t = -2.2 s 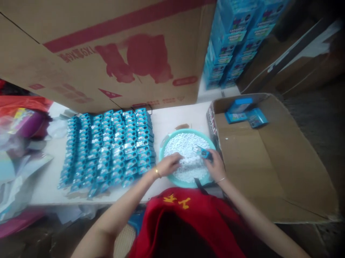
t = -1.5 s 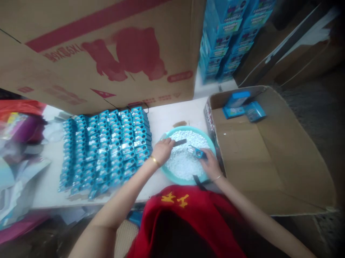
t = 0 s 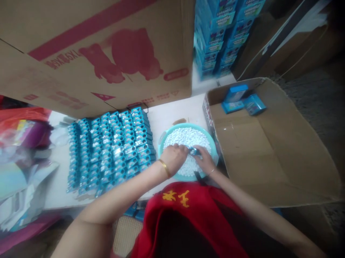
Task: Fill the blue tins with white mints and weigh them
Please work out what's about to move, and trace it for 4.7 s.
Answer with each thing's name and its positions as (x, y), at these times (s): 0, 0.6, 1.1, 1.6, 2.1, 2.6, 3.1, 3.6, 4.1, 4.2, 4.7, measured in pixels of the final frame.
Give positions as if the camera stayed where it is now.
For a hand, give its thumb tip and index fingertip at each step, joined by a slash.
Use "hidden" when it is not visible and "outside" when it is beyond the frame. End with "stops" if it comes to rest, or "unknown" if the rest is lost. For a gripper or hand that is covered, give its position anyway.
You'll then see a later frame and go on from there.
blue mint tin: (194, 152) (188, 161) (157, 110) (152, 111) stops
blue mint tin: (236, 93) (236, 93) (234, 86) (237, 100) (214, 157) (196, 188) (214, 163) (197, 151) (193, 151) (193, 151) (202, 145)
narrow metal scoop: hidden (189, 156) (154, 103) (166, 111) (174, 125) (182, 140) (191, 156) (183, 152) (188, 151) (186, 151) (175, 144)
left hand: (182, 154)/(183, 154) (182, 163)/(184, 154) (153, 109)/(153, 106) (162, 116)/(162, 115) (180, 153)/(185, 151) (184, 164)/(190, 161) (185, 161)/(187, 155) (176, 155)/(180, 151) (183, 153)/(181, 156) (179, 152)/(178, 153) (170, 146)/(171, 147)
right hand: (195, 155)/(193, 148) (188, 162)/(187, 155) (227, 92)/(235, 83) (234, 99)/(238, 98) (222, 159)/(216, 154) (202, 200)/(189, 174) (212, 163)/(207, 153) (201, 158)/(197, 147) (200, 159)/(193, 148) (201, 158)/(195, 147) (204, 150)/(203, 142)

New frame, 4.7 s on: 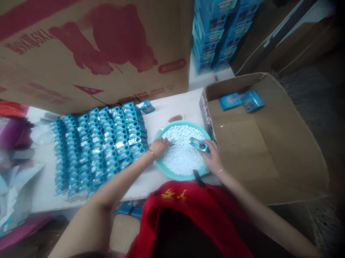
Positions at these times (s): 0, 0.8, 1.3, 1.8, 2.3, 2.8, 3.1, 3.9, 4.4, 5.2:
blue mint tin: (199, 145) (191, 147) (192, 148) (200, 141) (192, 146) (193, 146) (199, 143) (189, 147) (197, 144) (189, 148)
narrow metal scoop: (171, 143) (181, 151) (182, 145) (183, 148) (184, 151) (180, 142) (181, 147) (184, 149) (176, 147) (184, 149)
left hand: (166, 145)/(167, 147) (175, 155)/(176, 152) (172, 147)/(173, 147) (180, 159)/(184, 156) (176, 154)/(179, 150) (170, 147)/(172, 145) (175, 151)/(176, 151) (178, 154)/(178, 150) (170, 150)/(171, 149) (178, 153)/(176, 153)
right hand: (202, 150)/(201, 142) (199, 154)/(192, 145) (200, 155)/(195, 146) (200, 146)/(202, 138) (200, 153)/(194, 143) (201, 152)/(197, 143) (201, 148)/(201, 139) (197, 153)/(191, 144) (199, 148)/(199, 141) (196, 154)/(190, 144)

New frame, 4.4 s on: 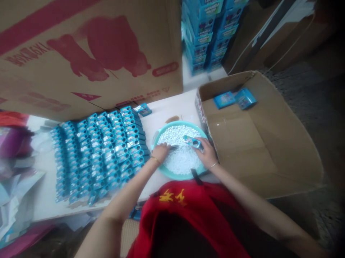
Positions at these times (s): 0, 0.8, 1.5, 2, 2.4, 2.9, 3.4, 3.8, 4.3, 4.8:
blue mint tin: (193, 143) (186, 147) (179, 130) (143, 113) stops
blue mint tin: (245, 99) (245, 99) (245, 99) (237, 94) (225, 114) (192, 172) (203, 166) (202, 168) (198, 169) (191, 151)
narrow metal scoop: (174, 147) (179, 148) (177, 127) (142, 109) (172, 125) (190, 154) (161, 157) (176, 161) (185, 153) (178, 152)
left hand: (168, 150)/(169, 149) (174, 152)/(173, 153) (172, 132)/(173, 127) (142, 114)/(140, 111) (173, 130)/(171, 126) (191, 171)/(190, 162) (158, 159)/(156, 156) (175, 164)/(174, 165) (185, 155)/(185, 152) (172, 155)/(173, 152)
right hand: (195, 147)/(194, 139) (192, 152)/(187, 143) (196, 129)/(199, 116) (236, 98)/(245, 93) (231, 110)/(230, 108) (191, 185)/(186, 158) (206, 157)/(201, 154) (205, 160)/(201, 157) (201, 169)/(201, 160) (193, 157)/(193, 150)

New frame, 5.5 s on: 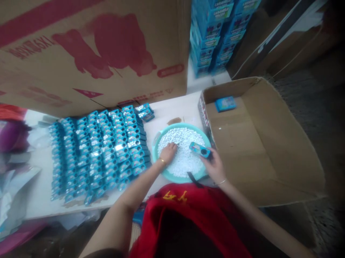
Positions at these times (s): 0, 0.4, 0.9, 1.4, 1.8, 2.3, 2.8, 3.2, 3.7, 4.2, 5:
blue mint tin: (200, 150) (201, 142) (189, 152) (195, 145) (198, 142) (189, 149) (194, 146) (197, 142) (196, 143) (188, 151) (181, 145)
narrow metal scoop: (177, 146) (179, 148) (184, 152) (176, 144) (178, 147) (183, 152) (174, 137) (178, 147) (183, 160) (185, 150) (184, 138)
left hand: (174, 150)/(177, 149) (178, 162)/(181, 158) (174, 158)/(180, 153) (169, 147)/(172, 146) (180, 162)/(184, 158) (174, 156)/(179, 151) (167, 143)/(171, 140) (180, 159)/(185, 155) (177, 164)/(180, 157) (175, 155)/(181, 150) (177, 146)/(176, 141)
right hand: (201, 157)/(206, 149) (201, 151)/(206, 142) (195, 158)/(191, 150) (200, 152)/(200, 144) (200, 148)/(202, 141) (197, 155)/(193, 147) (200, 152)/(199, 144) (199, 148)/(202, 140) (200, 149)/(201, 141) (194, 155)/(190, 148) (188, 149)/(189, 139)

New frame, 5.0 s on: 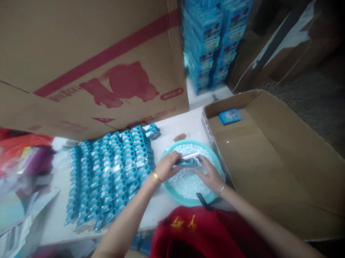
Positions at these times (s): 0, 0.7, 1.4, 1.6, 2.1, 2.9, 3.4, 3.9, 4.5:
blue mint tin: (188, 163) (155, 139) stops
blue mint tin: (230, 116) (231, 139) (233, 174) (224, 176) (200, 169) (203, 162) (206, 158) (196, 165) (197, 166)
narrow metal scoop: (189, 156) (163, 136) (173, 152) (176, 158) (187, 177) (179, 157) (182, 163) (186, 172) (188, 167)
left hand: (183, 166)/(182, 160) (163, 143)/(161, 140) (191, 180)/(196, 176) (192, 185)/(198, 181) (181, 184)/(184, 178) (175, 165)/(177, 163) (190, 185)/(195, 178) (180, 180)/(184, 174) (178, 174)/(184, 169)

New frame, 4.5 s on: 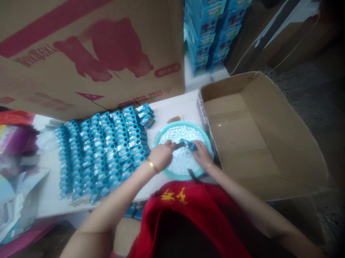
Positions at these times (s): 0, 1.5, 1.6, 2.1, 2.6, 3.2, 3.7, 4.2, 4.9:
blue mint tin: (189, 145) (190, 148) (188, 147) (186, 147) (193, 138) (192, 139) (189, 147) (182, 148) (178, 142)
narrow metal scoop: (180, 145) hidden (182, 145) (179, 146) (179, 148) (180, 150) (182, 146) (184, 141) (176, 133)
left hand: (170, 151)/(175, 147) (179, 152)/(182, 148) (180, 153)/(182, 149) (167, 151)/(175, 148) (179, 156)/(183, 153) (175, 156)/(177, 150) (176, 151)/(183, 145) (180, 152)/(178, 146) (177, 144)/(172, 142)
right hand: (194, 150)/(190, 142) (193, 152)/(188, 144) (193, 152)/(187, 144) (191, 150)/(186, 143) (194, 143)/(196, 135) (195, 144)/(194, 137) (191, 150)/(186, 143) (187, 150)/(186, 141) (217, 118)/(218, 114)

